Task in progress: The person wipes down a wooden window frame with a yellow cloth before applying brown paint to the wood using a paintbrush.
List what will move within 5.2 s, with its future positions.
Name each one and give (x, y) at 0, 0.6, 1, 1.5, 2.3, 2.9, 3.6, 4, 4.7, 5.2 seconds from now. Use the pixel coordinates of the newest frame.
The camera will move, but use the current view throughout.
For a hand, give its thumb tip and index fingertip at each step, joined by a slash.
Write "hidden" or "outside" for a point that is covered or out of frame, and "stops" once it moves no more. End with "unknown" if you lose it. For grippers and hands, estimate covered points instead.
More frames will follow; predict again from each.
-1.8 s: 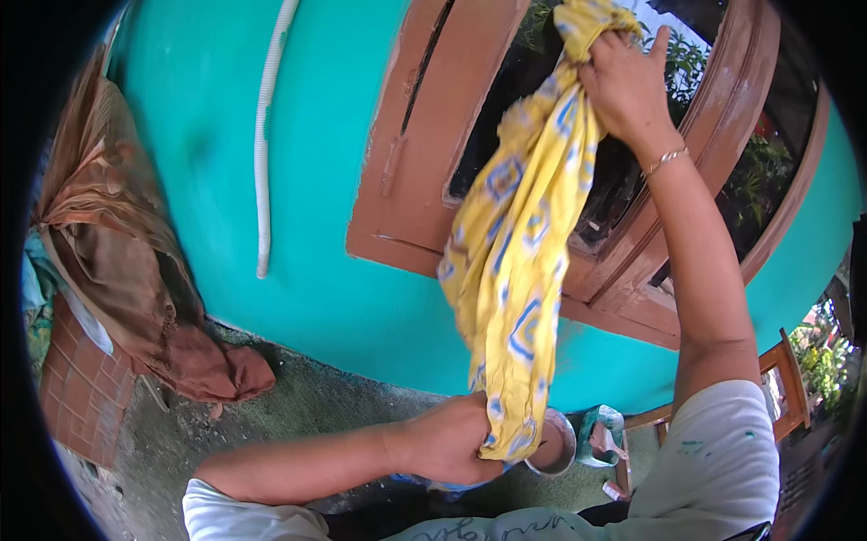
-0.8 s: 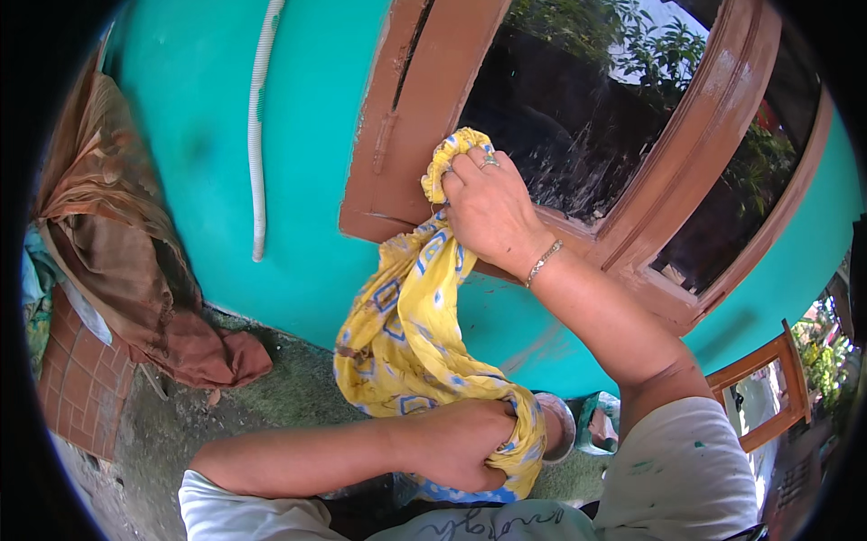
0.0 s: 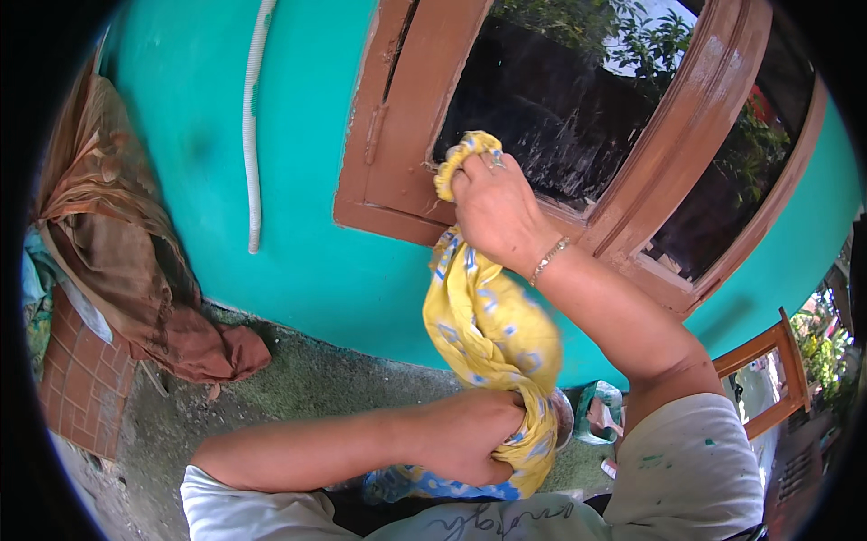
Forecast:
yellow cloth with blue pattern: (485, 322) (592, 288) (525, 295) (554, 256) (520, 273) (511, 287) (546, 277) (543, 288) (511, 263) (643, 203)
left hand: (500, 464)/(516, 442) (499, 461)/(527, 438) (504, 459)/(521, 436) (511, 455)/(533, 435) (509, 466)/(525, 449) (523, 443)/(552, 418) (523, 453)/(554, 424) (527, 446)/(555, 418) (534, 453)/(570, 419) (572, 389)/(604, 343)
right hand: (467, 198)/(466, 190) (603, 143)/(630, 140) (575, 204)/(591, 181) (579, 130)/(572, 125) (515, 168)/(499, 144) (555, 182)/(565, 142) (565, 183)/(579, 154) (567, 189)/(585, 171) (572, 162)/(605, 164) outside/(682, 8)

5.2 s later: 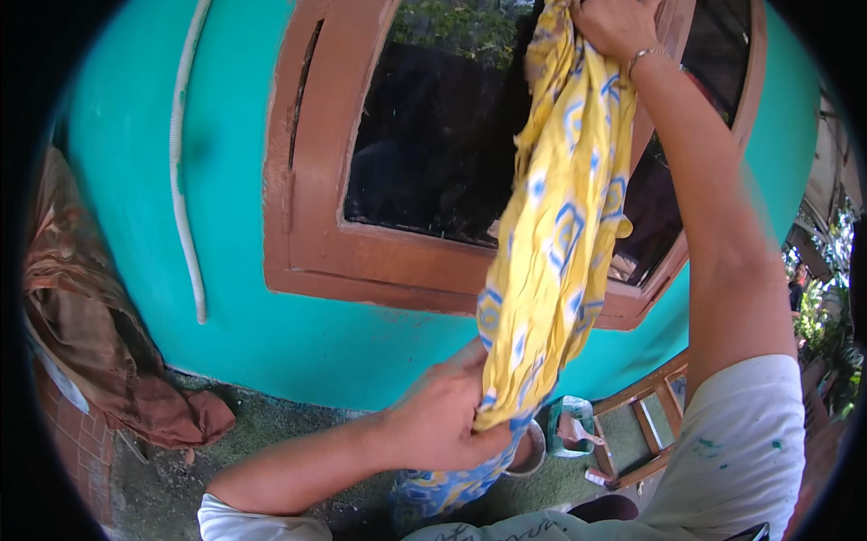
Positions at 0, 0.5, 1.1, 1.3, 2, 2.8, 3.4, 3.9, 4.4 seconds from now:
yellow cloth with blue pattern: (558, 230) (460, 360) (492, 249) (531, 207) (536, 218) (481, 280) (462, 322) (474, 189) (443, 179)
left hand: (506, 428)/(533, 379) (454, 463)/(482, 425) (467, 455)/(504, 417) (476, 436)/(507, 393) (482, 429)/(512, 362) (455, 425)/(481, 385) (436, 429)/(460, 401) (440, 384)/(462, 344) (438, 398)/(457, 365)
right hand: (580, 1)/(596, 11) (502, 252)/(517, 253) (520, 76)/(571, 106) (554, 14)/(604, 32) (553, 15)/(604, 24) (490, 160)/(538, 172) (468, 257)/(515, 224) outside outside

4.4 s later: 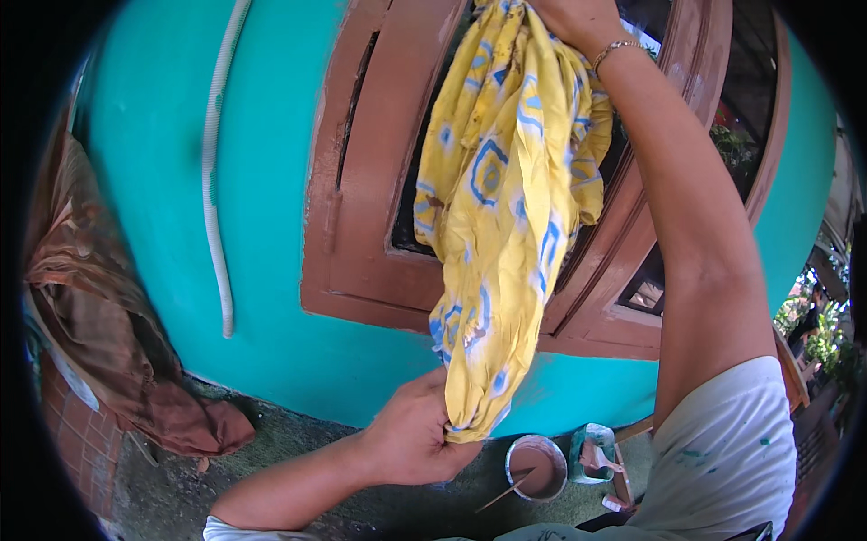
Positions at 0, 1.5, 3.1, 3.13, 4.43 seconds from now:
yellow cloth with blue pattern: (504, 216) (410, 350) (518, 428) (519, 435) (515, 410)
left hand: (484, 434)/(506, 403) (499, 496)/(525, 473) (525, 530)/(536, 508) (524, 533)/(534, 511) (512, 524)/(518, 502)
right hand: outside (428, 250)/(455, 251) (568, 370)/(575, 359) (565, 373)/(571, 363) (561, 310)/(566, 307)

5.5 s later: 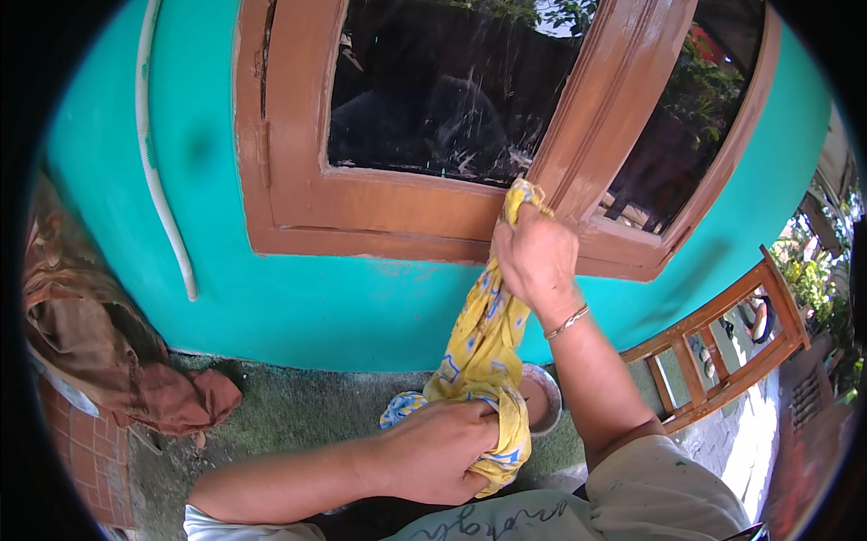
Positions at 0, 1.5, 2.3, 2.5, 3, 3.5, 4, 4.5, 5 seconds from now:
yellow cloth with blue pattern: (485, 338) (442, 331) (422, 250) (421, 249) (424, 260) (432, 227) (471, 222) (496, 180) (466, 326)
left hand: (485, 473)/(500, 444) (479, 475)/(499, 445) (477, 462)/(503, 437) (483, 456)/(506, 429) (488, 462)/(518, 434) (480, 464)/(512, 434) (491, 469)/(526, 437) (490, 457)/(522, 425) (486, 473)/(514, 442)
right hand: (508, 222)/(524, 225) (455, 225)/(470, 222) (428, 100)/(468, 111) (443, 106)/(462, 107) (391, 107)/(432, 111) (412, 33)/(433, 42) (449, 24)/(469, 24) outside (476, 233)/(512, 238)

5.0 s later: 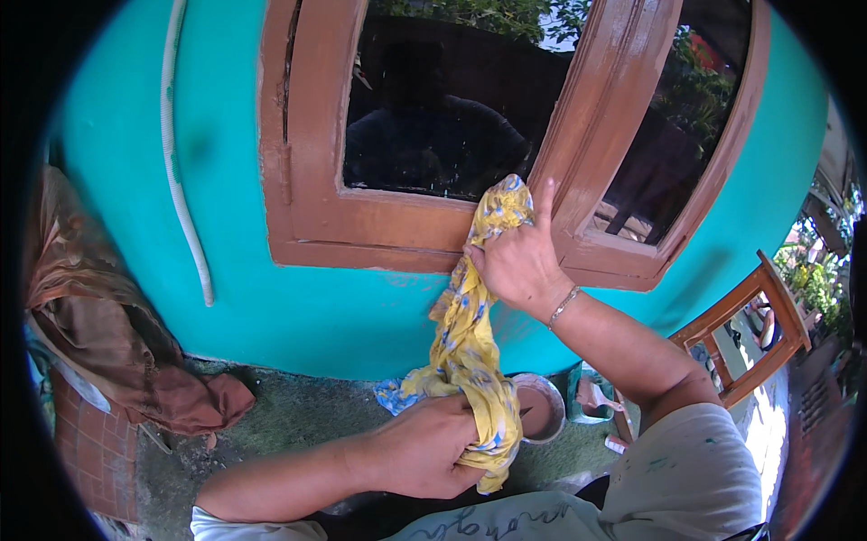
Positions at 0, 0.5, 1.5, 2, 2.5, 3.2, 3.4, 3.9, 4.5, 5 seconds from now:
yellow cloth with blue pattern: (467, 331) (489, 297) (499, 285) (517, 265) (489, 321) (473, 343) (463, 342) (402, 348) (472, 343) (509, 265)
left hand: (483, 464)/(510, 435) (483, 465)/(515, 434) (475, 461)/(504, 429) (498, 461)/(531, 429) (481, 463)/(507, 432) (473, 468)/(500, 443) (468, 475)/(496, 441) (475, 484)/(499, 453) (493, 476)/(519, 451) (518, 464)/(550, 430)
right hand: (477, 248)/(512, 253) (526, 167)/(543, 166) (549, 151)/(542, 146) (578, 68)/(573, 64) (528, 196)/(522, 191) (505, 227)/(511, 220) (497, 219)/(505, 212) (357, 207)/(356, 196) (502, 229)/(502, 220) (597, 119)/(598, 106)

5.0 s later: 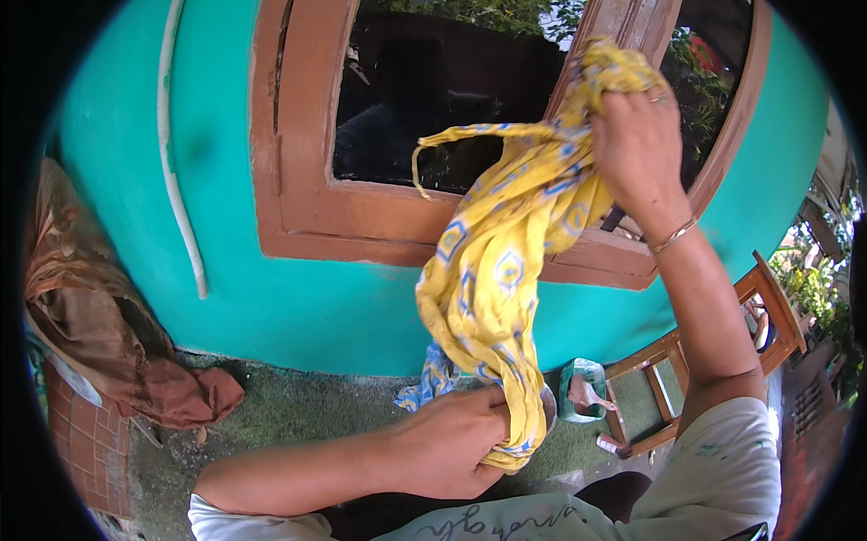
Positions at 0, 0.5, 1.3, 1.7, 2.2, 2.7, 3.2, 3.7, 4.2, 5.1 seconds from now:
yellow cloth with blue pattern: (501, 257) (424, 307) (455, 257) (427, 214) (378, 202) (412, 162) (399, 140) (365, 307) (401, 407) (369, 479)
left hand: (508, 460)/(541, 427) (484, 455)/(509, 428) (476, 459)/(500, 430) (478, 446)/(501, 422) (466, 444)/(482, 412) (462, 435)/(481, 405) (457, 422)/(478, 387) (434, 427)/(452, 397) (414, 456)/(411, 374) (386, 475)/(381, 463)
right hand: (594, 113)/(595, 100) (457, 206)/(455, 187) (475, 139)/(475, 131) (435, 20)/(432, 15) (410, 36)/(404, 31) outside outside (389, 201)/(390, 194) (427, 418)/(397, 420) (632, 376)/(621, 357)

